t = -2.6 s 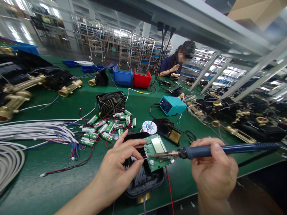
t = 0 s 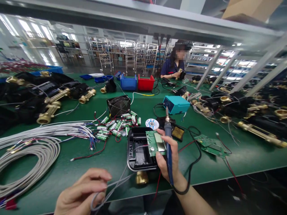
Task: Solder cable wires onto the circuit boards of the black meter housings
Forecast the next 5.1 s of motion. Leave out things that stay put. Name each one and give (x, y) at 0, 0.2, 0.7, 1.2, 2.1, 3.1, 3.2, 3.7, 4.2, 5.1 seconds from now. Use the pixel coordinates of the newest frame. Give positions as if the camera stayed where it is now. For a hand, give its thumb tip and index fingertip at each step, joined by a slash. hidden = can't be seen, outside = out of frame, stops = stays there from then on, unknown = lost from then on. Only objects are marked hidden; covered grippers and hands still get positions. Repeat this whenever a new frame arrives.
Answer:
blue soldering iron: (169, 146) (169, 145) (169, 145) (167, 144) (168, 144) (153, 144) (148, 151) (150, 145) (160, 142) (186, 145)
green circuit board with LCD: (156, 143) (157, 143) (157, 143) (155, 142) (155, 143) hidden hidden hidden (148, 138) (155, 143)
thin grey cable: (105, 194) (106, 196) (126, 209) (112, 177) (130, 203) (129, 196) (129, 196) (127, 183) (138, 175) (139, 179)
left hand: (102, 190)/(101, 188) (107, 190)/(109, 193) outside/(123, 196) (102, 179)/(104, 169) (129, 174)/(133, 167) (130, 163)/(133, 170) (131, 162)/(133, 170) (125, 151)/(126, 148) (140, 138)/(145, 140) (141, 143)/(141, 149)
right hand: (157, 151)/(160, 138) (158, 150)/(161, 138) (157, 150)/(160, 138) (156, 150)/(159, 137) (157, 150)/(159, 137) (144, 145)/(138, 145) (138, 147)/(134, 148) (141, 143)/(138, 145) (149, 137)/(146, 136) (177, 140)/(178, 126)

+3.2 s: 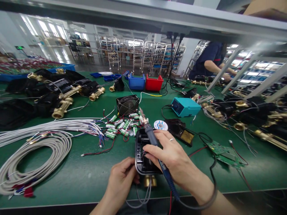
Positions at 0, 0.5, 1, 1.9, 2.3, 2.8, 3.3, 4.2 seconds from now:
blue soldering iron: (159, 155) (162, 149) (173, 147) (202, 153) (225, 156) (215, 156) stops
green circuit board with LCD: hidden hidden (160, 141) (166, 147) stops
black meter housing: (148, 153) (149, 154) (154, 157) stops
thin grey cable: (138, 198) (138, 187) (151, 181) (150, 185) stops
left hand: (139, 163)/(141, 172) (135, 153)/(136, 149) (152, 141)/(156, 143) (151, 145)/(152, 152) stops
right hand: (149, 150)/(145, 150) (152, 146)/(149, 148) (162, 140)/(158, 139) (191, 146)/(194, 132) (232, 149)/(215, 147) (218, 145)/(207, 151) (216, 144)/(205, 150) (215, 145)/(205, 151)

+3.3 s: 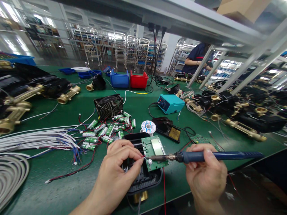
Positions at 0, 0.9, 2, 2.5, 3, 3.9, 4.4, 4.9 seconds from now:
blue soldering iron: (203, 156) (203, 157) (158, 163) (172, 160) (177, 157) (203, 152) (202, 152) (208, 148)
green circuit board with LCD: (154, 152) (154, 153) (147, 147) (153, 152) stops
right hand: (205, 145)/(195, 151) (204, 146)/(195, 152) (147, 154)/(145, 159) (158, 153)/(155, 152) (164, 153)/(161, 147) (206, 142)/(193, 148) (204, 142)/(192, 148) (208, 143)/(197, 137)

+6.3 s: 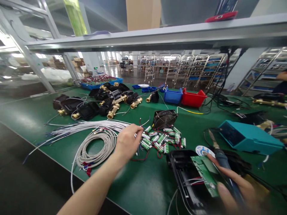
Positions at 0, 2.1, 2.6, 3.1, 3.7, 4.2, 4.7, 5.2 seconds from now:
blue soldering iron: (228, 172) (233, 183) (233, 186) (247, 211) (238, 192) (226, 177) (202, 176) (242, 193)
green circuit board with LCD: (210, 173) (210, 175) (209, 175) (210, 176) (197, 169) (195, 165) (188, 156) (195, 166)
black meter housing: (194, 184) (194, 184) (194, 184) (196, 188) (188, 189) (187, 186) (185, 188) (186, 188)
white cable with coloured wire ends: (83, 146) (79, 151) (72, 153) (113, 138) (126, 145) (122, 143) (123, 145) (125, 146)
left hand: (140, 130)/(143, 131) (79, 103)/(98, 113) (130, 127)/(128, 125) (155, 128)/(151, 131) (181, 145)/(174, 156) (180, 156)/(174, 161) (180, 163)/(178, 162) (178, 153)/(175, 155)
right hand: (216, 181)/(215, 168) (220, 181)/(216, 168) (218, 182)/(214, 169) (217, 195)/(226, 176) (215, 181)/(213, 170) (204, 161)/(196, 154) (187, 158)/(183, 163) (219, 173)/(213, 159)

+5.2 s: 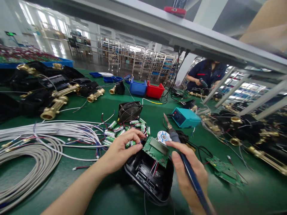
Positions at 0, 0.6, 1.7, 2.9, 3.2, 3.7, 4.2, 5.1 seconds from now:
blue soldering iron: (186, 162) (204, 181) (201, 184) (199, 182) (199, 181) (205, 182) (178, 164) (178, 162)
left hand: (142, 143)/(139, 147) (142, 142)/(139, 145) (142, 145)/(139, 149) (142, 145)/(139, 150) (141, 145)/(139, 149) (141, 145)/(139, 149) (141, 145)/(139, 150) (140, 147)/(137, 154)
right hand: (173, 152)/(169, 142) (210, 175)/(194, 168) (202, 176)/(190, 171) (197, 173)/(187, 169) (196, 173)/(186, 169) (205, 176)/(194, 167) (159, 168)/(168, 149) (162, 161)/(168, 149)

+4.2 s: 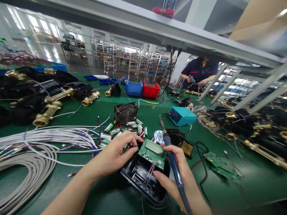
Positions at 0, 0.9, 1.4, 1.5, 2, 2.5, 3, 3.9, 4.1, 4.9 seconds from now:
blue soldering iron: (173, 162) (174, 160) (174, 160) (175, 160) (199, 161) (240, 209) (228, 214) (228, 197) (217, 190) (199, 173)
white cable with coloured wire ends: (61, 163) (58, 162) (60, 161) (60, 162) (65, 163) (90, 154) (91, 154) (63, 162) (60, 161) (63, 161)
left hand: (136, 146)/(134, 151) (135, 148)/(132, 156) (135, 148)/(134, 154) (134, 147)/(134, 154) (135, 150)/(132, 158) (129, 150)/(129, 155) (130, 151)/(128, 156) (133, 151)/(131, 156) (134, 150)/(132, 155) (135, 148)/(133, 154)
right hand: (155, 168)/(163, 148) (157, 161)/(163, 148) (158, 161)/(165, 149) (158, 161)/(165, 149) (184, 155)/(189, 144) (220, 188)/(211, 180) (207, 193)/(202, 182) (235, 201)/(217, 186) (218, 188)/(202, 176) (195, 163)/(183, 162)

